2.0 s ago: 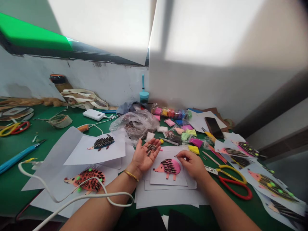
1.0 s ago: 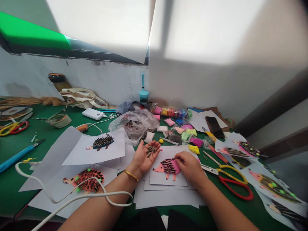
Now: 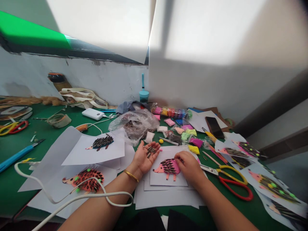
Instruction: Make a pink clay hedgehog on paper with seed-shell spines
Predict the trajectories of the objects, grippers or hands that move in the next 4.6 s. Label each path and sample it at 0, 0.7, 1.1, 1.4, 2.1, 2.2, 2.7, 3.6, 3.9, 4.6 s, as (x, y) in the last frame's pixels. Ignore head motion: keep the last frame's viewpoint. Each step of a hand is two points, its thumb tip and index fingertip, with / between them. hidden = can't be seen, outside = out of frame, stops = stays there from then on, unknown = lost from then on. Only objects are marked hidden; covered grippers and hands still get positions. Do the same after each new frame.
handful of sunflower seed shells: (151, 151) (151, 151) (151, 151) (151, 151) (152, 151) (153, 151) (156, 154) (150, 151) stops
right hand: (178, 159)/(175, 161) (177, 159)/(175, 161) (176, 159)/(174, 162) (179, 160)/(175, 158) (175, 159)/(173, 161) (176, 159)/(172, 159) (163, 156)/(160, 155) (179, 160)/(178, 162) stops

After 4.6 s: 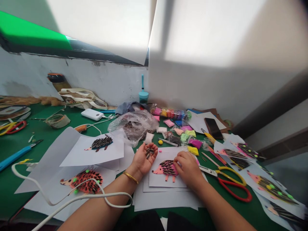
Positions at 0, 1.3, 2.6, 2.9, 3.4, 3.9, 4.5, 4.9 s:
handful of sunflower seed shells: (150, 152) (150, 153) (151, 153) (155, 154) (155, 159) (153, 157) (151, 154) (149, 153)
dark seed shell: hidden hidden hidden hidden hidden (162, 150) (167, 157) (178, 164)
left hand: (146, 143)/(151, 144) (145, 143)/(151, 144) (146, 142)/(154, 143) (148, 142)/(159, 143) (152, 142)/(163, 147) (161, 151)/(161, 157) (165, 154)/(163, 160) (152, 145)/(155, 147)
right hand: (176, 162)/(175, 164) (177, 161)/(172, 160) (177, 161)/(173, 157) (173, 159)/(170, 156) (158, 152)/(158, 153) (165, 150)/(164, 153) (171, 156)/(170, 158) (180, 163)/(179, 164)

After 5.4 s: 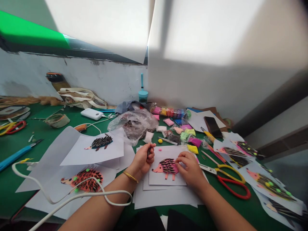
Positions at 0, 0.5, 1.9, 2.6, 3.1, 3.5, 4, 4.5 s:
handful of sunflower seed shells: (149, 151) (149, 151) hidden (154, 155) (154, 157) (153, 155) (149, 153) (149, 153)
dark seed shell: hidden hidden hidden hidden (156, 155) (174, 154) (176, 165) (174, 165)
left hand: (152, 143)/(155, 145) (152, 143)/(155, 145) (152, 143)/(155, 145) (149, 140)/(161, 143) (151, 141)/(166, 146) (149, 142)/(158, 145) (146, 142)/(153, 143) (146, 142)/(153, 143)
right hand: (178, 163)/(176, 164) (177, 163)/(175, 163) (178, 161)/(174, 161) (176, 158)/(172, 155) (160, 156)/(156, 155) (177, 154)/(176, 155) (180, 166)/(177, 166) (179, 166)/(176, 165)

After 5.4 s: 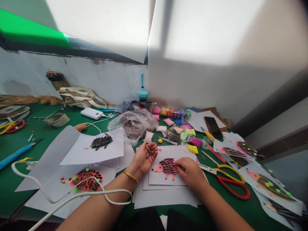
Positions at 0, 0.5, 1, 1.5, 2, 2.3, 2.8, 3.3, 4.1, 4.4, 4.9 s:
handful of sunflower seed shells: (149, 153) (149, 153) (149, 153) (150, 153) (154, 155) (153, 159) (151, 152) stops
dark seed shell: hidden hidden hidden hidden hidden hidden (180, 159) (177, 166) stops
left hand: (146, 142)/(153, 143) (146, 142)/(153, 144) (146, 142)/(153, 144) (146, 141)/(154, 143) (149, 140)/(161, 144) (150, 141)/(162, 146) (145, 140)/(155, 142) stops
right hand: (177, 166)/(174, 166) (177, 165)/(175, 164) (177, 165)/(174, 164) (177, 165)/(174, 164) (163, 160)/(159, 158) (155, 156)/(152, 155) (182, 158)/(178, 156) (181, 167)/(178, 167) (180, 168)/(176, 168) stops

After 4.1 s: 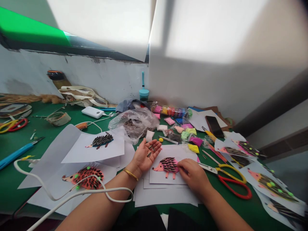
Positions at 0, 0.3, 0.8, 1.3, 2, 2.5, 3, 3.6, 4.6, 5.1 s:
handful of sunflower seed shells: (151, 151) (151, 151) (151, 151) (151, 151) (151, 148) (152, 147) (151, 147) (151, 147) (154, 149) (158, 152)
left hand: (146, 138)/(155, 140) (146, 139)/(155, 140) (146, 139)/(155, 141) (146, 139)/(156, 140) (149, 139)/(162, 143) (144, 138)/(155, 140) (145, 138)/(155, 140) (146, 138)/(155, 140) (148, 139)/(158, 141) (151, 141)/(168, 146)
right hand: (180, 167)/(177, 167) (180, 167)/(176, 167) (178, 167)/(175, 167) (179, 168)/(176, 166) (156, 159)/(154, 159) (184, 164)/(180, 162) (182, 169)/(179, 169) (181, 170)/(177, 169) (181, 168)/(178, 166) (163, 156)/(161, 158)

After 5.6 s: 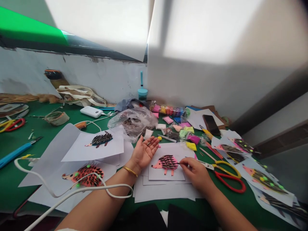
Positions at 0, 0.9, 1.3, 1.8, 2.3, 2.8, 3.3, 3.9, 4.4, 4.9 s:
dark seed shell: hidden hidden hidden hidden hidden hidden (178, 149) (175, 156) stops
left hand: (143, 136)/(153, 137) (144, 137)/(152, 138) (144, 137)/(152, 138) (144, 137)/(152, 138) (144, 137)/(154, 138) (150, 138)/(166, 142) (150, 137)/(156, 138) (159, 144)/(162, 145) (160, 145)/(163, 148) (160, 145)/(163, 148)
right hand: (183, 164)/(180, 165) (180, 168)/(176, 168) (179, 168)/(175, 167) (179, 168)/(175, 167) (180, 166)/(178, 166) (162, 152)/(158, 151) (181, 149)/(178, 149) (179, 157)/(176, 157) (179, 157)/(175, 158) (177, 157)/(174, 158)

